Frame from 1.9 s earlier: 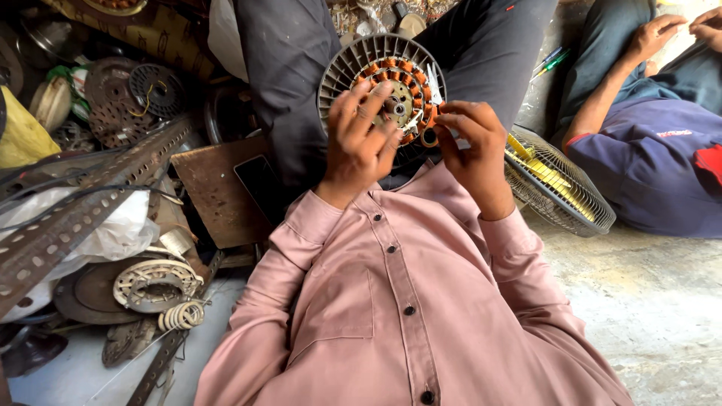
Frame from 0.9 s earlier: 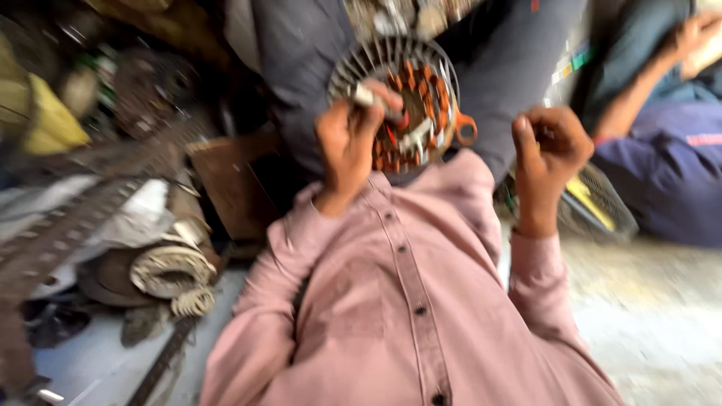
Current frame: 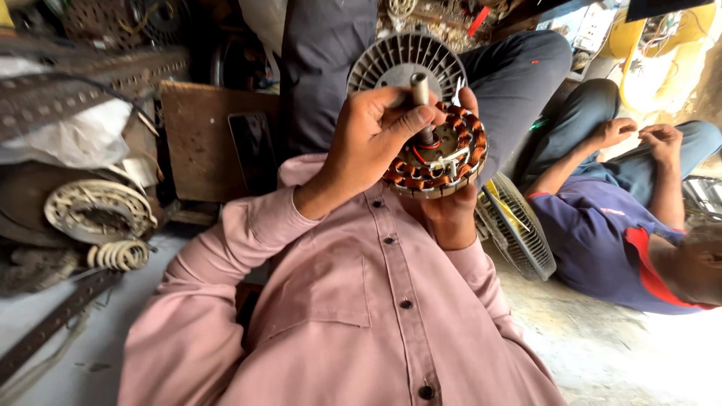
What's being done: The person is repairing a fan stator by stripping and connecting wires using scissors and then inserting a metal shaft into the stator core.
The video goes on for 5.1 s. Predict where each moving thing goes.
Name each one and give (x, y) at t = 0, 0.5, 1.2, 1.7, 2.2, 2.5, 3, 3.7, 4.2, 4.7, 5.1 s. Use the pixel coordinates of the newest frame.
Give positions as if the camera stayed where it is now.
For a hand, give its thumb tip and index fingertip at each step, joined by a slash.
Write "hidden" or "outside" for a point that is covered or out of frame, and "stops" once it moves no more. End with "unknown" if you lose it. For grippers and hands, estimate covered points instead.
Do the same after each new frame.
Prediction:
copper-wound fan stator with shaft: (434, 149) (440, 167) (441, 183) (440, 181) (438, 156) (419, 102) (413, 109) (413, 109) (413, 109) (413, 109) (438, 113)
orange-handled scissors: (459, 101) (459, 101) (459, 101) (459, 101) (459, 101) (459, 101) (459, 101) (463, 123) outside hidden hidden
left hand: (429, 110)/(435, 103) (437, 151)/(430, 123) (441, 189)/(414, 152) (438, 186)/(428, 131) (438, 140)/(436, 115) (440, 114)/(442, 90) (441, 107)/(439, 65) (315, 218)/(323, 184) (343, 106)/(342, 93) (423, 38)/(425, 13) (482, 96)/(495, 71)
right hand: (469, 186)/(464, 90) (494, 189)/(455, 106) (506, 185)/(467, 99) (505, 184)/(466, 99) (490, 182)/(462, 98) (539, 150)/(563, 101) (523, 130)/(518, 120) (479, 135)/(483, 128) outside unknown

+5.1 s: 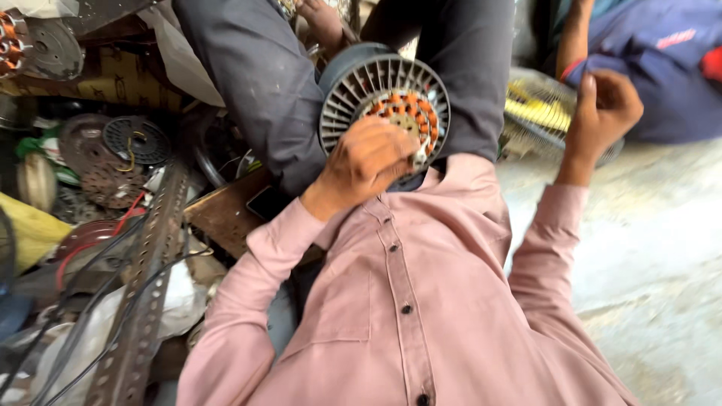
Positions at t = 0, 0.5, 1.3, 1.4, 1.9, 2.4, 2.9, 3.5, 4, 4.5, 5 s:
copper-wound fan stator with shaft: (397, 130) (384, 123) (378, 127) (378, 126) (381, 140) (428, 201) (437, 206) (429, 173) (395, 176) (388, 174) (392, 185)
left hand: (416, 168)/(415, 143) (411, 162)/(412, 144) (410, 168)/(406, 150) (412, 168)/(405, 148) (387, 178)/(390, 170) (394, 279)/(412, 248) (399, 290)/(409, 261) (436, 313)/(429, 285) (416, 291)/(406, 275) (397, 265)/(391, 253) (387, 264)/(385, 248)
right hand: (588, 71)/(587, 73) (460, 80)/(455, 73) (448, 94)/(448, 82) (451, 98)/(451, 86) (460, 105)/(454, 101) (459, 103)/(451, 101) (459, 105)/(448, 102) (464, 139)/(470, 121) (445, 248)/(452, 251) (434, 243)/(435, 250) (486, 186)/(484, 177)

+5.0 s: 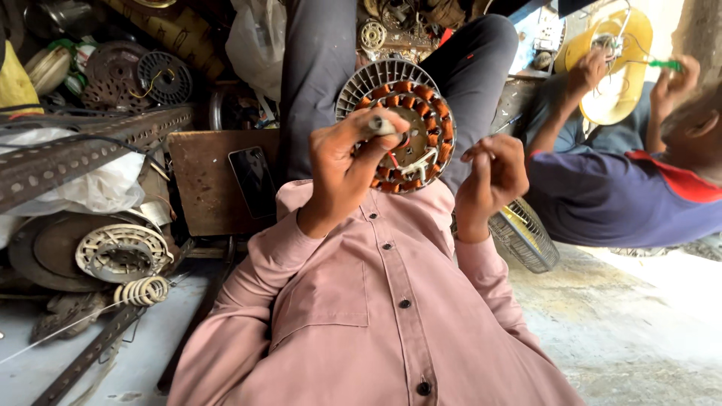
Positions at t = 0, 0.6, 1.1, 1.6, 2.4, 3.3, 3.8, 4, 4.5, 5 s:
copper-wound fan stator with shaft: (403, 136) (393, 108) (391, 108) (391, 108) (378, 100) (399, 104) (371, 100) (367, 104) (400, 82) (400, 89)
left hand: (395, 133)/(396, 128) (405, 114)/(403, 96) (329, 102)/(325, 91) (337, 88)/(334, 76) (346, 71)/(342, 56) (325, 94)/outside (407, 78)/(406, 25) (438, 34)/(443, 10) (304, 47)/(306, 43) (343, 82)/(343, 74)
right hand: (480, 154)/(481, 146) (463, 137)/(466, 132) (443, 141)/(448, 139) (420, 128)/(423, 120) (387, 97)/(375, 72) (411, 90)/(398, 98) (390, 85)/(376, 94) (385, 85)/(371, 95) (427, 75)/(425, 76) (411, 116)/(426, 94)

